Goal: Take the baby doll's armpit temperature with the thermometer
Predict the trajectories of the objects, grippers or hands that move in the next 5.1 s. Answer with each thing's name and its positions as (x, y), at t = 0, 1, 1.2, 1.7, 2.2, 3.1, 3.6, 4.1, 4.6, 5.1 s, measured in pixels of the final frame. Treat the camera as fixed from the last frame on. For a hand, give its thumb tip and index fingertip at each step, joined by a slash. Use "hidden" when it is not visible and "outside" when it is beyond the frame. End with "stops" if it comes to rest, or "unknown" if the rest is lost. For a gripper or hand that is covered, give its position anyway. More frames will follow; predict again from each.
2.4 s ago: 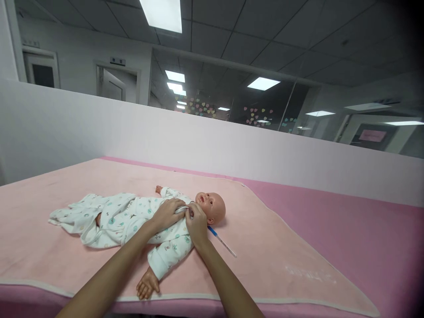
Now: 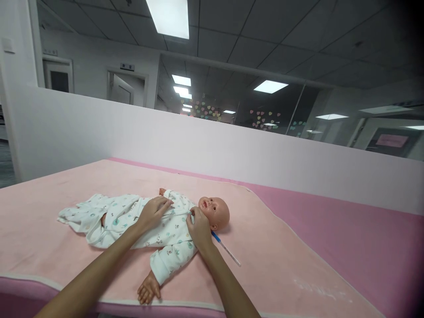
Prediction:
left hand: (171, 201)/(175, 205) (169, 214)/(177, 210) (167, 214)/(174, 210) (168, 212)/(171, 212) (167, 212)/(173, 209) (154, 220)/(160, 212) (153, 217)/(160, 213) (153, 217)/(157, 217) (154, 214)/(157, 216) (153, 213)/(158, 209)
right hand: (192, 215)/(189, 213) (178, 214)/(176, 214) (177, 212)/(177, 213) (177, 210)/(177, 212) (179, 209)/(177, 211) (162, 215)/(163, 215) (165, 214)/(166, 216) stops

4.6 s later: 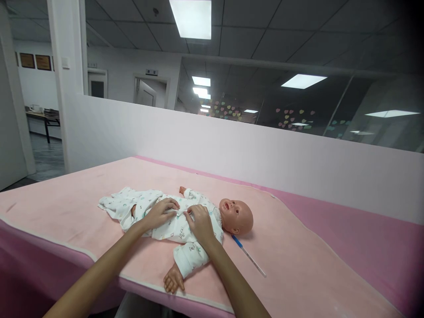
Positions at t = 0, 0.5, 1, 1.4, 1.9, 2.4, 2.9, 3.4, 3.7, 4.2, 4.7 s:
glass thermometer with blue end: (248, 254) (248, 254) (248, 254) (238, 242) (224, 226) (246, 163) (222, 197) (252, 260) (248, 256) (248, 260) (248, 260)
left hand: (177, 211)/(179, 214) (176, 211)/(181, 207) (177, 212)/(179, 213) (171, 203)/(173, 200) (203, 204)/(208, 205) (165, 184)/(172, 188) (177, 188)/(182, 194) (202, 203)/(203, 206) (212, 213)/(212, 213) (205, 212)/(210, 212) (208, 210)/(212, 210)
right hand: (186, 211)/(187, 215) (186, 212)/(187, 216) (188, 212)/(187, 214) (226, 242)/(220, 240) (231, 229)/(226, 234) (242, 161)/(230, 174) (232, 193)/(235, 211) (258, 259)/(257, 266) (250, 252)/(247, 259) (212, 205)/(204, 202) (212, 215)/(206, 204)

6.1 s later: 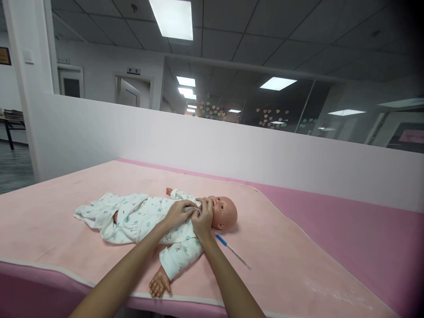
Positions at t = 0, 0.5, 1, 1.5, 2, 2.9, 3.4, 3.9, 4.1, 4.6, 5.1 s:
left hand: (193, 210)/(200, 207) (192, 212)/(196, 210) (178, 212)/(183, 210) (179, 209)/(181, 210) (182, 211)/(183, 210) (172, 211)/(173, 212) (161, 213)/(163, 214) (166, 213)/(165, 216) (166, 213)/(166, 215) (163, 211)/(166, 209) (186, 199)/(189, 199)
right hand: (199, 213)/(195, 201) (200, 212)/(194, 203) (192, 209)/(187, 208) (190, 209)/(187, 210) (191, 209)/(188, 211) (192, 210)/(189, 212) (192, 209)/(190, 211) (192, 209)/(189, 211) (193, 209)/(190, 212) (193, 210)/(191, 213) (198, 210)/(193, 213)

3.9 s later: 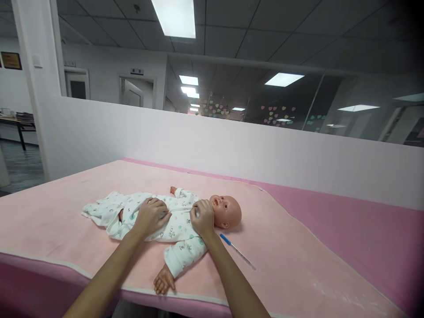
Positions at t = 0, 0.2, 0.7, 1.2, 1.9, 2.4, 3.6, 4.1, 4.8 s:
left hand: (170, 212)/(169, 215) (170, 212)/(170, 214) (167, 209)/(170, 208) (190, 198)/(192, 198) (187, 191)/(189, 196) (186, 192)/(189, 195) (186, 195)/(189, 192) (186, 201)/(185, 195) (192, 209)/(187, 195)
right hand: (196, 208)/(193, 210) (196, 208)/(194, 211) (197, 209)/(195, 212) (201, 209)/(197, 212) (242, 250)/(240, 256) (196, 202)/(194, 208) (199, 206)/(196, 208) (201, 205)/(197, 203) (222, 198)/(218, 196)

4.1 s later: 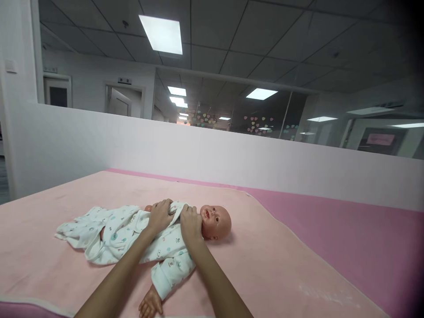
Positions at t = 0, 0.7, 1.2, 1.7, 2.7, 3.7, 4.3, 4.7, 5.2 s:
left hand: (175, 212)/(174, 206) (181, 219)/(175, 205) (181, 218)/(176, 205) (181, 218)/(176, 205) (181, 220)/(177, 205) (181, 219)/(176, 205) (181, 219)/(177, 205) (180, 219)/(176, 205) (177, 224)/(180, 212)
right hand: (190, 215)/(186, 213) (209, 206)/(206, 205) (217, 207)/(215, 209) (218, 205)/(211, 205) (216, 206)/(211, 208) (215, 208)/(213, 200) (216, 208)/(213, 201) (216, 207)/(213, 202) (217, 207)/(213, 205)

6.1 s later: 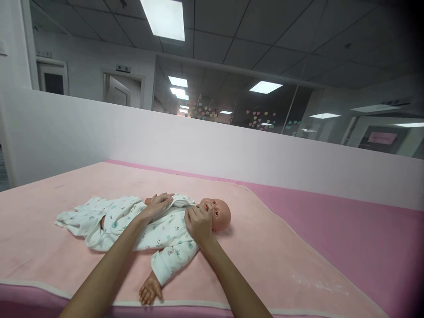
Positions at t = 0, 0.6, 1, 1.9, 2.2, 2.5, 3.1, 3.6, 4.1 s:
left hand: (174, 198)/(173, 206) (177, 206)/(175, 209) (179, 206)/(182, 201) (188, 209)/(191, 205) (190, 207)/(193, 208) (186, 209)/(189, 210) (186, 211)/(191, 206) (186, 208)/(193, 207) (187, 214)/(191, 208)
right hand: (188, 212)/(186, 216) (198, 204)/(196, 205) unknown

